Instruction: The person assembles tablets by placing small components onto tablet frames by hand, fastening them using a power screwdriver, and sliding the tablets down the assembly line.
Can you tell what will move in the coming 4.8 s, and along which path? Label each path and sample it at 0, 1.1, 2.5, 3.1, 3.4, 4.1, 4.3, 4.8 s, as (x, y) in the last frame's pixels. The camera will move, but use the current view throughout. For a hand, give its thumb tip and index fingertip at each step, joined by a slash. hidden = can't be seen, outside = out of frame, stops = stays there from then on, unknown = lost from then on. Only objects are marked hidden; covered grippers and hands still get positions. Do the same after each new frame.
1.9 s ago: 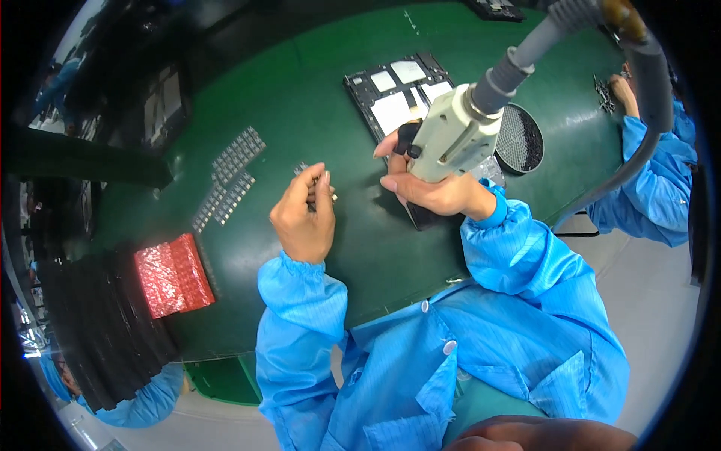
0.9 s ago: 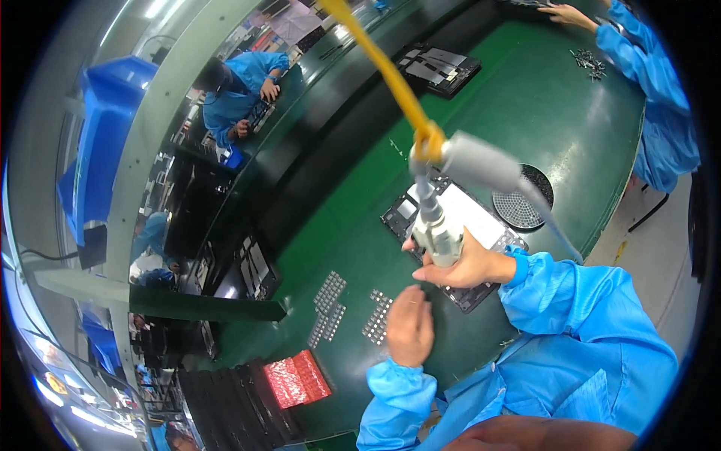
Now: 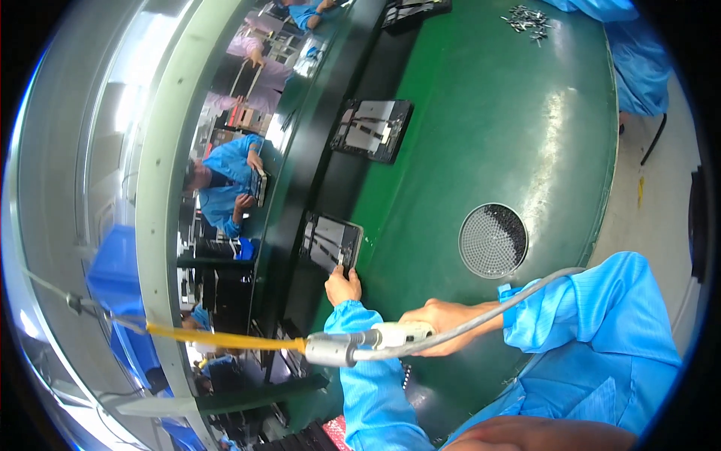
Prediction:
white power screwdriver: (400, 336) (389, 334) (456, 191) (448, 202) (449, 207) (464, 238) (459, 255) (468, 229)
open black tablet frame: (331, 244) (318, 281) stops
open black tablet frame: (373, 130) (357, 139) (445, 316) (436, 313) stops
left hand: (355, 267)/(343, 267) (355, 182)/(342, 161) (485, 365)/(477, 353) (474, 370)/(477, 365) (424, 369)/(419, 363) (448, 357)/(443, 352) stops
right hand: (416, 354)/(406, 338) (412, 341)/(391, 318) (441, 243)/(439, 226) (437, 251)/(430, 229) (437, 256)/(429, 232) (445, 255)/(432, 208) (453, 271)/(436, 240) (439, 254)/(432, 218)

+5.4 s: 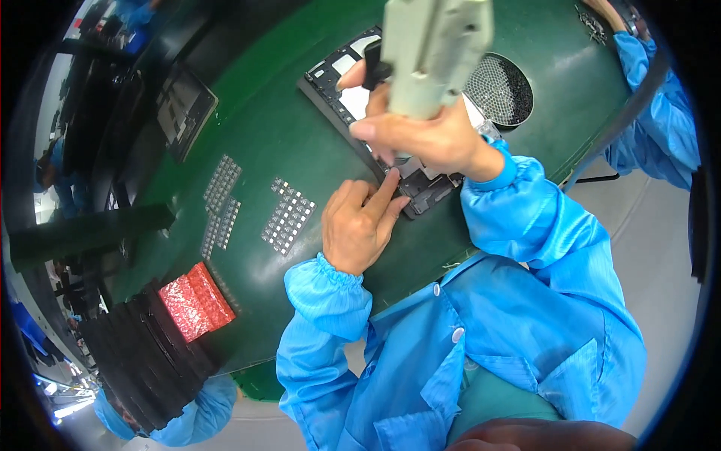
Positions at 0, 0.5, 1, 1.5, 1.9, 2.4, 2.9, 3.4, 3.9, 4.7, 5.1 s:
white power screwdriver: (431, 54) (407, 61) (421, 78) (358, 146) (349, 128) (349, 123) (350, 113) outside (516, 5) (542, 14) (447, 83)
left hand: (400, 203)/(395, 175) (404, 199)/(398, 173) (406, 201)/(399, 176) (292, 199)/(265, 186) (294, 190)/(279, 176) (306, 183)/(300, 184) (322, 177)/(318, 171) (320, 176)/(317, 169) (314, 184)/(309, 177) (347, 174)/(340, 171) (328, 165)/(319, 162)
right hand: (360, 125)/(350, 86) (344, 137)/(332, 97) (350, 151)/(333, 105) (338, 183)/(326, 154) (332, 179)/(320, 144) (335, 175)/(328, 149) (330, 175)/(322, 142) (440, 50)/(437, 17) (470, 28)/(470, 9) (469, 33)/(468, 6) (365, 166)/(350, 118)

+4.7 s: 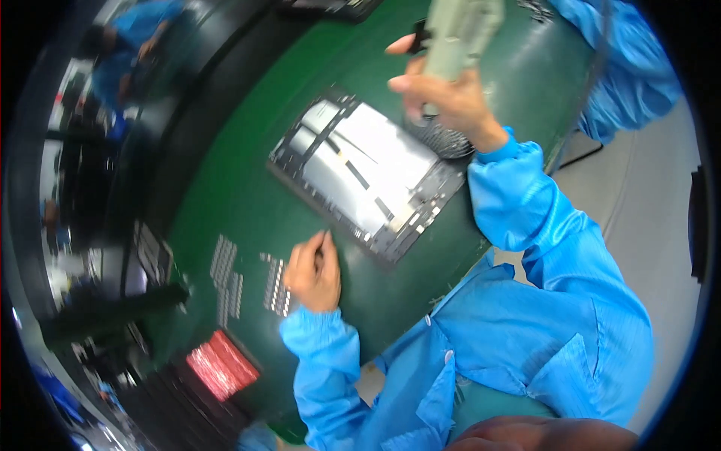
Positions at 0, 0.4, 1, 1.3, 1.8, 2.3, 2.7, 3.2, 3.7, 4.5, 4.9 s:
white power screwdriver: (460, 34) (372, 157) (369, 158) (367, 181) (430, 77) (385, 122) (364, 126) (391, 100) (394, 100) (299, 192) (288, 215)
open black tablet frame: (366, 177) (366, 177) (366, 177) (366, 177) (351, 178) (246, 133) (169, 192) stops
open black tablet frame: (329, 7) (329, 7) (329, 7) (329, 7) (329, 7) (329, 7) (329, 7) (329, 7) (329, 7) (329, 7) (268, 49)
left hand: (325, 238)/(319, 236) (308, 233)/(299, 232) (312, 231)/(302, 230) (300, 233)/(296, 232) (356, 250)/(353, 226) (268, 175)/(252, 163) (214, 146)/(189, 142) outside outside (271, 86)/(244, 73) (259, 95)/(249, 70)
right hand: (391, 86)/(387, 54) (324, 245)/(303, 207) (326, 241)/(307, 210) (326, 251)/(310, 226) (355, 148)/(347, 104) (347, 175)/(334, 139) (341, 175)/(327, 147) (346, 159)/(339, 123) (350, 159)/(345, 121) (330, 202)/(316, 185) (323, 229)/(299, 198)

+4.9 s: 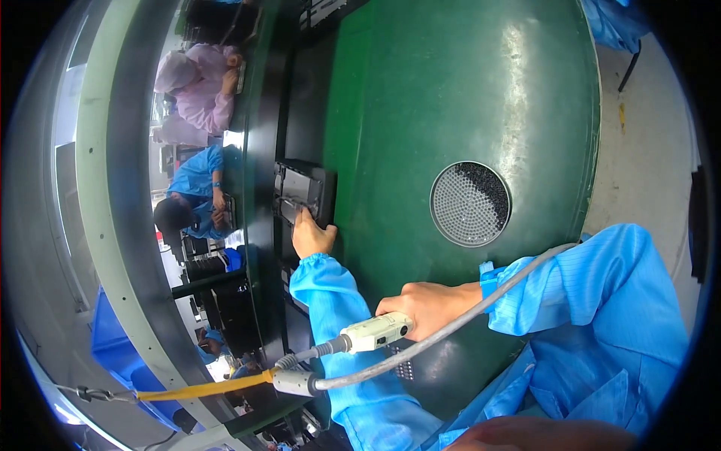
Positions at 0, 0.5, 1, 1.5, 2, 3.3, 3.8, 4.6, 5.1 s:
white power screwdriver: (376, 333) (375, 293) (389, 207) (394, 218) (398, 246) (416, 184) (421, 191) (430, 175) (409, 149)
open black tablet frame: (306, 194) (353, 236) (416, 301) (411, 291) stops
left hand: (328, 221)/(307, 206) (377, 278)/(353, 264) (482, 335)/(453, 329) (476, 324)/(460, 317) (479, 324)/(450, 320) unknown
right hand: (404, 331)/(381, 318) (387, 313)/(369, 304) (398, 262)/(375, 233) (402, 253)/(381, 236) (408, 274)/(383, 258) (437, 181)/(407, 159) (438, 190)/(409, 165) (444, 181)/(411, 158) (428, 164)/(412, 156)

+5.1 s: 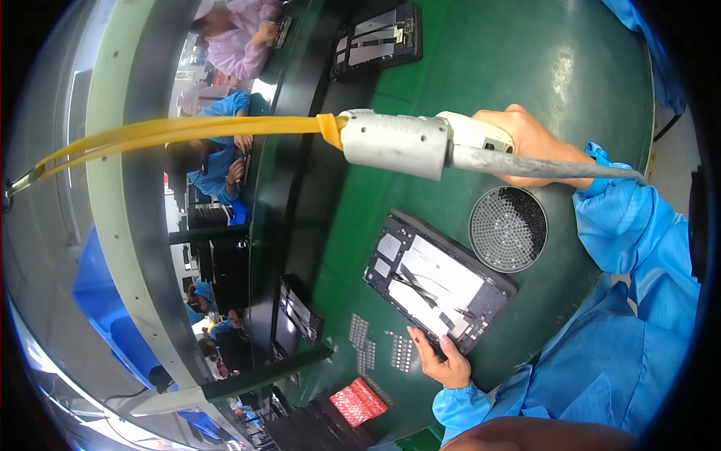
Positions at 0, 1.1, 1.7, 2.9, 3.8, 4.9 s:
white power screwdriver: (475, 138) (468, 106) (462, 150) (492, 165) (431, 310) (391, 296)
left hand: (444, 336)/(417, 327) (417, 302)/(379, 295) (416, 306)/(399, 298) (439, 325)/(436, 322) (460, 320)/(448, 312) (468, 323)/(453, 310)
right hand: (490, 159)/(478, 146) (464, 173)/(443, 140) (449, 218)/(437, 188) (460, 211)/(441, 175) (410, 338)/(390, 311) (394, 332)/(377, 313)

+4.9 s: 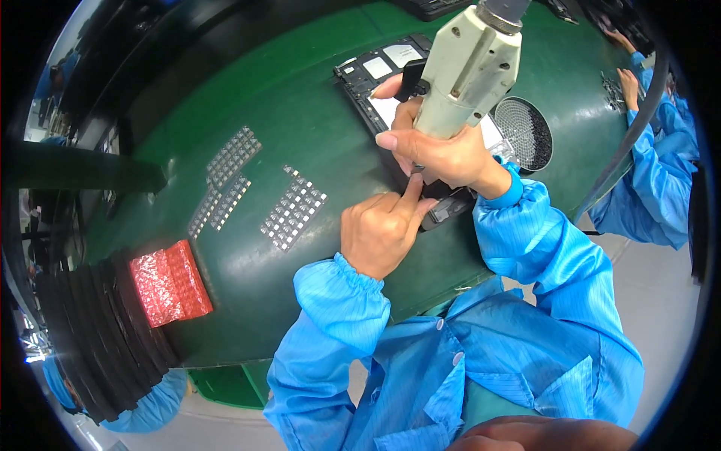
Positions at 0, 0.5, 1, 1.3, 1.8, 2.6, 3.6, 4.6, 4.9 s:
white power screwdriver: (467, 73) (452, 80) (595, 77) (572, 73) (552, 64) (555, 84) (484, 121) (456, 64) hidden
left hand: (428, 207)/(416, 181) (304, 168)/(282, 151) (294, 196)/(270, 175) (293, 211)/(276, 190) (294, 214)/(272, 192) (352, 180)/(342, 180) (311, 152)/(309, 139) (319, 161)/(320, 147) (319, 163)/(321, 147)
right hand: (382, 140)/(376, 96) (375, 146)/(368, 102) (540, 84)/(542, 66) (531, 84)/(535, 76) (515, 82)/(518, 73) (456, 130)/(454, 83) (394, 174)/(390, 138) (380, 133)/(373, 85) unknown

